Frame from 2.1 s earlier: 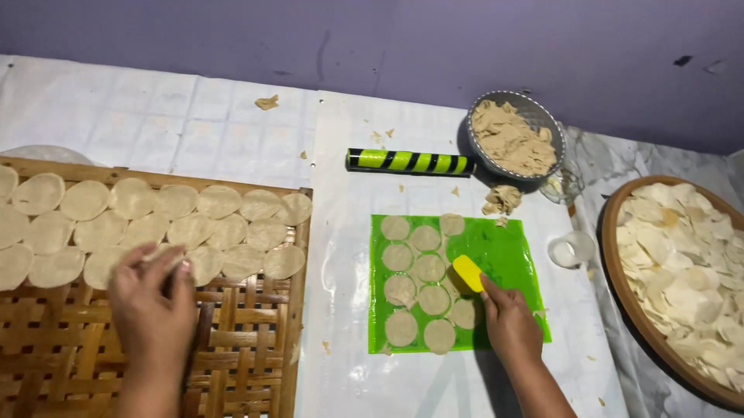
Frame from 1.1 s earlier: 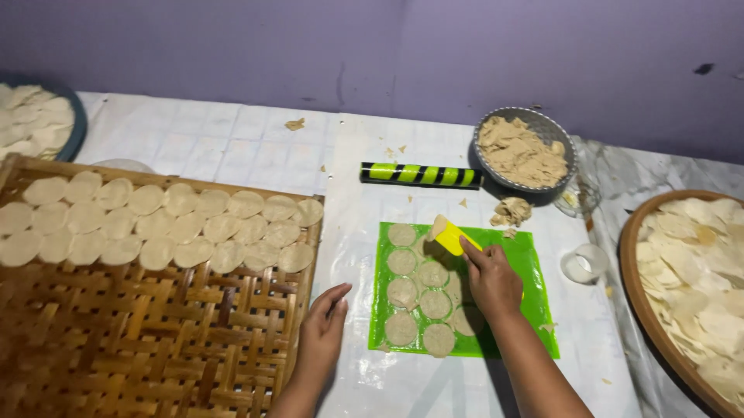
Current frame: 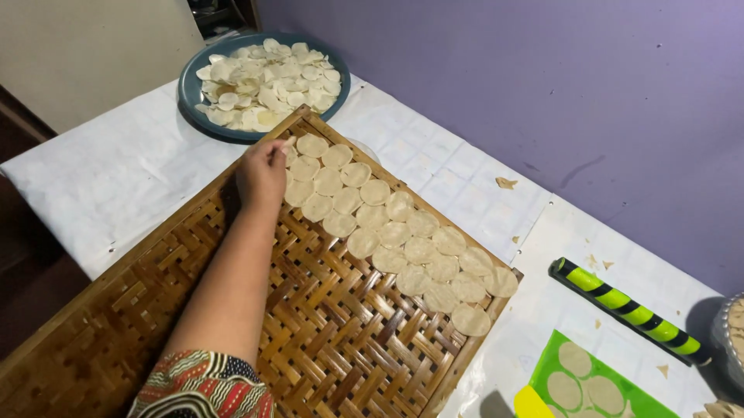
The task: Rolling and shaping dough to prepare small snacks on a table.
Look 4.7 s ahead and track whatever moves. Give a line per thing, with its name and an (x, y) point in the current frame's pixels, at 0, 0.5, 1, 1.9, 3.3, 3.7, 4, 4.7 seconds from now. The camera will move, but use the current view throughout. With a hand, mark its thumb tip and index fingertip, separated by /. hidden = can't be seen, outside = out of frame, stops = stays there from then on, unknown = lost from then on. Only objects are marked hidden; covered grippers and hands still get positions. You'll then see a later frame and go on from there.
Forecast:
round dough disc: (287, 146) (296, 112) (294, 126) stops
round dough disc: outside outside outside outside outside (455, 397) (450, 364) (432, 334)
left hand: (287, 153)/(286, 148) (289, 107)/(290, 102) (299, 124)/(274, 99) outside outside (460, 412)/(464, 406) (442, 362)/(444, 351) (418, 320)/(417, 299)

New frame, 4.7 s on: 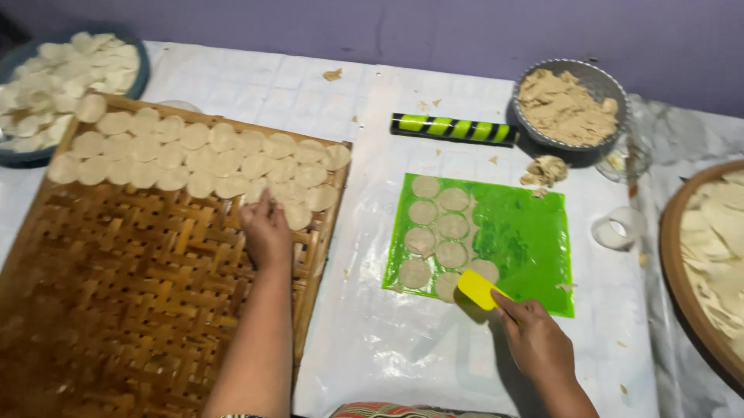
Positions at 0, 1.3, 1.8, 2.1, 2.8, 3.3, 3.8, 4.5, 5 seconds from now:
yellow spatula: (481, 290) (476, 288) (448, 297) (447, 297) (466, 286) (492, 261) (442, 248) (490, 197) (494, 189)
round dough disc: (484, 272) (447, 276) (378, 271) (298, 209) (265, 211) stops
left hand: (279, 209)/(272, 194) (417, 280)/(441, 294) (373, 268)/(374, 263) (286, 210)/(288, 202) (241, 219)/(243, 211) (371, 268)/(374, 253) (386, 284)/(395, 274) stops
right hand: (504, 319)/(496, 299) (492, 317)/(488, 294) (471, 323)/(462, 304) (468, 322)/(462, 303) (488, 314)/(482, 296) (491, 274)/(487, 262) (463, 261)/(459, 251) (486, 218)/(487, 219) (496, 202)/(495, 195)

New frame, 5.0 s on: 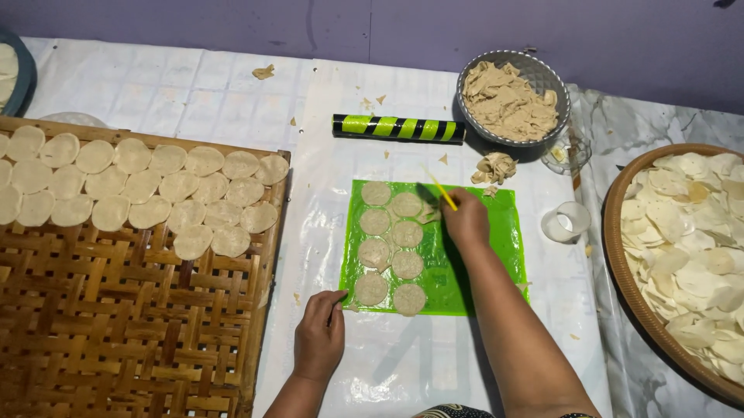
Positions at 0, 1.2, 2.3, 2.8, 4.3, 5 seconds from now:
yellow spatula: (443, 193) (486, 182) (429, 255) (433, 237) (396, 293) (432, 239)
round dough disc: (407, 233) (407, 233) (407, 233) (417, 222) (158, 238) (155, 236)
dough scrap strip: (430, 212) (473, 204) (465, 203) stops
left hand: (337, 309)/(344, 294) (338, 309)/(346, 295) (338, 309)/(346, 296) (319, 292)/(327, 279) (135, 234)/(139, 230) (150, 229)/(135, 211)
right hand: (446, 206)/(444, 199) (483, 210)/(502, 192) (443, 266)/(441, 253) (441, 259)/(436, 241) (422, 316)/(408, 296) (448, 257)/(436, 242)

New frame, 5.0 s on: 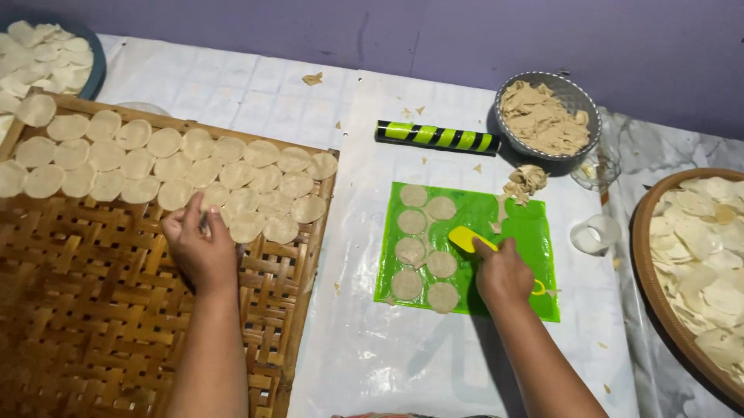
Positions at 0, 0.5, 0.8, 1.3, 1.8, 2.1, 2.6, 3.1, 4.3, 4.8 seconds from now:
yellow spatula: (470, 242) (463, 229) (468, 210) (408, 278) (404, 282) (411, 286) (418, 287) (440, 276) (456, 198) (455, 186)
round dough disc: (441, 208) (441, 208) (452, 198) (379, 275) (216, 247) (185, 232) (177, 217) (172, 222) stops
small dough scrap: hidden hidden hidden (422, 223) (422, 223) (422, 223) (422, 223) (422, 223) (434, 223) (434, 207)
left hand: (214, 213)/(203, 196) (328, 266)/(331, 248) (371, 268)/(376, 256) (366, 267)/(373, 262) (212, 256)/(219, 250) (169, 230)/(174, 221) (161, 212)/(163, 205) (138, 226)/(104, 206) (363, 299)/(362, 274) (365, 300)/(364, 275)
right hand: (486, 260)/(474, 245) (476, 244)/(466, 230) (478, 231)/(474, 215) (433, 294)/(412, 278) (427, 297)/(412, 282) (437, 303)/(421, 287) (443, 305)/(429, 288) (465, 299)/(454, 281) (447, 225)/(449, 218) (449, 210)/(449, 202)

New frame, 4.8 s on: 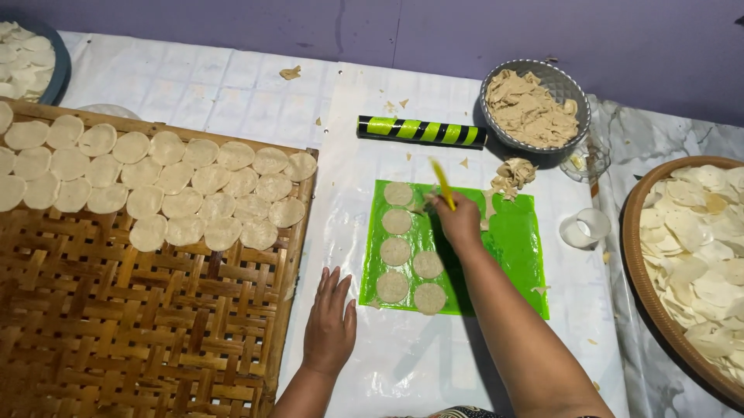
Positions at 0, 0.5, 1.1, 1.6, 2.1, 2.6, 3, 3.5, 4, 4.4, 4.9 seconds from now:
yellow spatula: (443, 185) (513, 178) (469, 279) (456, 283) (421, 290) (389, 297) (402, 296) (410, 292) (422, 269) (418, 261) (381, 277)
round dough disc: (428, 265) (428, 265) (428, 265) (428, 265) (392, 280) (344, 285) (218, 262) (194, 248) (189, 252) stops
round dough disc: (395, 252) (395, 252) (395, 252) (395, 252) (395, 252) (395, 252) (395, 252) (395, 252) (395, 252) (395, 252) (352, 271)
small dough scrap: (423, 206) (500, 185) (498, 205) stops
left hand: (351, 305)/(349, 279) (351, 302)/(348, 276) (351, 301)/(348, 277) (350, 303)/(349, 279) (344, 284)/(356, 279) (329, 290)/(329, 284) (199, 271)/(201, 262) (174, 247)/(174, 244) (238, 252)/(229, 232) (311, 273)/(311, 254) (336, 267)/(350, 267)
right hand: (438, 209)/(437, 201) (515, 193)/(523, 186) (484, 297)/(473, 280) (472, 297)/(465, 284) (445, 313)/(423, 289) (412, 318)/(395, 301) (423, 319)/(409, 301) (433, 315)/(420, 297) (437, 286)/(424, 273) (432, 281)/(420, 265) (407, 300)/(385, 279)

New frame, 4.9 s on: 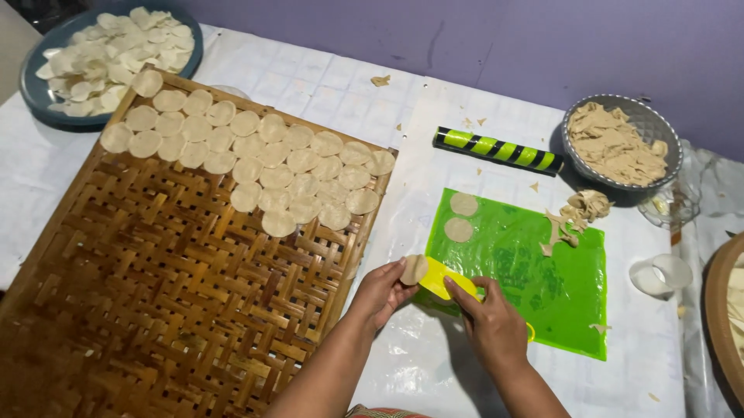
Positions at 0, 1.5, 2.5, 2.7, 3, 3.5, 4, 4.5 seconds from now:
yellow spatula: (443, 280) (485, 263) (433, 273) (420, 274) (435, 275) (458, 285) (461, 279) (488, 229)
round dough disc: (414, 269) (249, 218) stops
round dough disc: (458, 230) (458, 230) (405, 263) (394, 263) (287, 230) (250, 191) (231, 178) (226, 181)
left hand: (400, 262)/(412, 265) (237, 222)/(213, 210) (387, 254)/(400, 257) (380, 260)/(381, 257) (278, 227)/(280, 227) (238, 183)/(239, 177) (214, 171)/(218, 170) (235, 183)/(211, 165)
right hand: (465, 307)/(447, 282) (498, 282)/(486, 267) (452, 297)/(434, 275) (435, 298)/(423, 278) (450, 299)/(439, 279) (475, 307)/(467, 291) (476, 301)/(470, 284) (494, 242)/(495, 236)

